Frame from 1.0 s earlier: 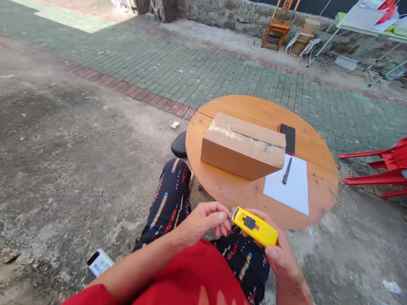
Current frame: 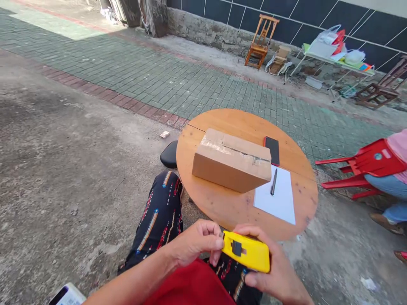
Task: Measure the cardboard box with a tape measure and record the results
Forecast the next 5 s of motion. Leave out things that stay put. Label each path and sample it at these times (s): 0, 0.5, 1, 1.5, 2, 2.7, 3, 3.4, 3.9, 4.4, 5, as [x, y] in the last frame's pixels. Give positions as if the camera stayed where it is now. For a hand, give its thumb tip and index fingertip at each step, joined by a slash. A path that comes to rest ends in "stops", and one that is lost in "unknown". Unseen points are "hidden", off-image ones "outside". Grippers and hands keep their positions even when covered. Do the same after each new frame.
yellow tape measure: [246, 252] [297, 161] [289, 154] [298, 160] [299, 162] [299, 162] [301, 161] [296, 152] [258, 189] [242, 202] [237, 204]
left hand: [224, 243]/[216, 246] [197, 133]/[191, 140] unknown
right hand: [245, 283]/[235, 235] [291, 167]/[287, 158] [285, 155]/[285, 151] [291, 163]/[291, 155] [295, 166]/[295, 157] [295, 166]/[295, 156] [295, 164]/[298, 155] [289, 154]/[300, 146] [244, 189]/[267, 173] [232, 203]/[250, 191] [221, 204]/[245, 193]

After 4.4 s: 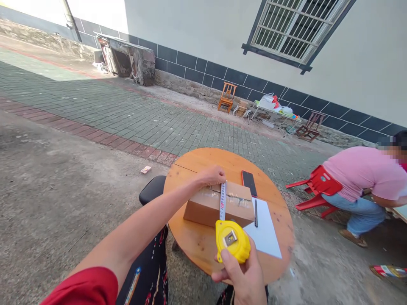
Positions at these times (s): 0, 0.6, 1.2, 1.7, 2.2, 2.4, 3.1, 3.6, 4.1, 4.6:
yellow tape measure: [232, 241] [228, 244] [237, 247] [266, 273] [268, 229] [263, 212] [243, 231] [221, 246] stops
left hand: [227, 180]/[222, 182] [226, 183]/[220, 184] [229, 179]/[229, 182] [203, 208]/[207, 186] [202, 190]/[193, 173] [199, 184]/[192, 187] [239, 212]/[223, 218] [226, 175]/[219, 176] [222, 180]/[217, 181] [222, 181]/[218, 179]
right hand: [224, 245]/[237, 228] [215, 249]/[233, 232] [227, 254]/[244, 235] [262, 277]/[272, 255] [272, 230]/[270, 217] [268, 216]/[265, 206] [241, 238]/[244, 218] [220, 252]/[234, 234] [211, 247]/[227, 230] [210, 248]/[226, 231]

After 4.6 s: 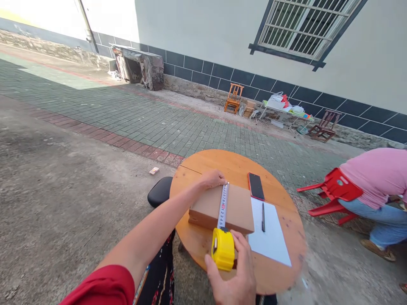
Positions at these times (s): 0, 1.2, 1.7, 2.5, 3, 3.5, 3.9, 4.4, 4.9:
brown cardboard box: [221, 209] [221, 209] [221, 209] [204, 188] stops
yellow tape measure: [223, 249] [241, 234] [223, 200] [208, 180] stops
black pen: [263, 217] [263, 217] [263, 217] [263, 217] [268, 222] outside outside [284, 247] [273, 240]
left hand: [227, 183]/[224, 182] [176, 234]/[181, 227] [171, 236]/[175, 229] [185, 188]/[177, 178] [213, 273]/[217, 262] [246, 271]/[253, 257] [251, 261]/[255, 249] stops
right hand: [213, 251]/[231, 235] [241, 243]/[245, 224] [230, 216]/[220, 194] [242, 211]/[237, 202] [270, 226]/[265, 228] outside/[342, 290] [325, 289]/[316, 287] [266, 235]/[263, 238] [258, 230]/[256, 236]

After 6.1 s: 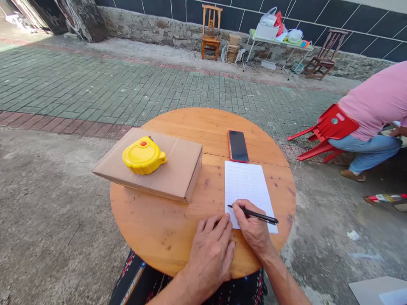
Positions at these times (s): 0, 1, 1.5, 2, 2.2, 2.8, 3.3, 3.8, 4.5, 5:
black pen: [253, 213] [255, 215] [255, 214] [255, 214] [254, 214] [257, 214] [257, 214] [256, 214] [256, 214] [261, 214]

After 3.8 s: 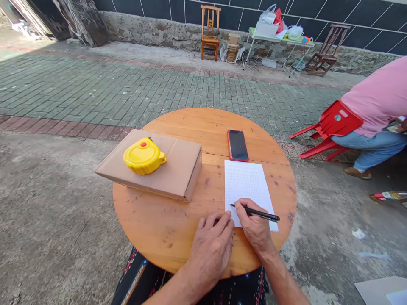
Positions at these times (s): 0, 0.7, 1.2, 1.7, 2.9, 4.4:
black pen: [255, 212] [255, 212] [261, 212] [258, 212] [261, 211] [273, 213]
right hand: [238, 202]/[235, 209] [238, 203]/[236, 211] [242, 203]/[240, 210] [240, 203]/[238, 209] [242, 202]/[241, 209] [254, 199]/[252, 194]

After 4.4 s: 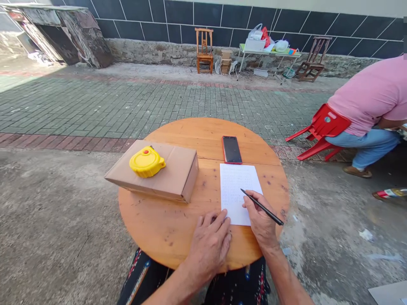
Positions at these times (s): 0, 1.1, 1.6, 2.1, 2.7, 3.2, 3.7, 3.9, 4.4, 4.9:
brown cardboard box: [155, 172] [155, 172] [155, 172] [157, 175] [164, 201] [167, 218] [165, 224] stops
yellow tape measure: [147, 162] [147, 162] [147, 162] [147, 162] [231, 193] [244, 210] [261, 264] outside outside outside
black pen: [262, 207] [254, 213] stops
left hand: [228, 232]/[232, 221] [228, 234]/[233, 224] [160, 263]/[176, 261] [111, 168]/[126, 163] [118, 221]/[125, 202] [137, 235]/[140, 215] [105, 278]/[122, 249] outside unknown
right hand: [247, 197]/[246, 193] [238, 291]/[226, 282] unknown

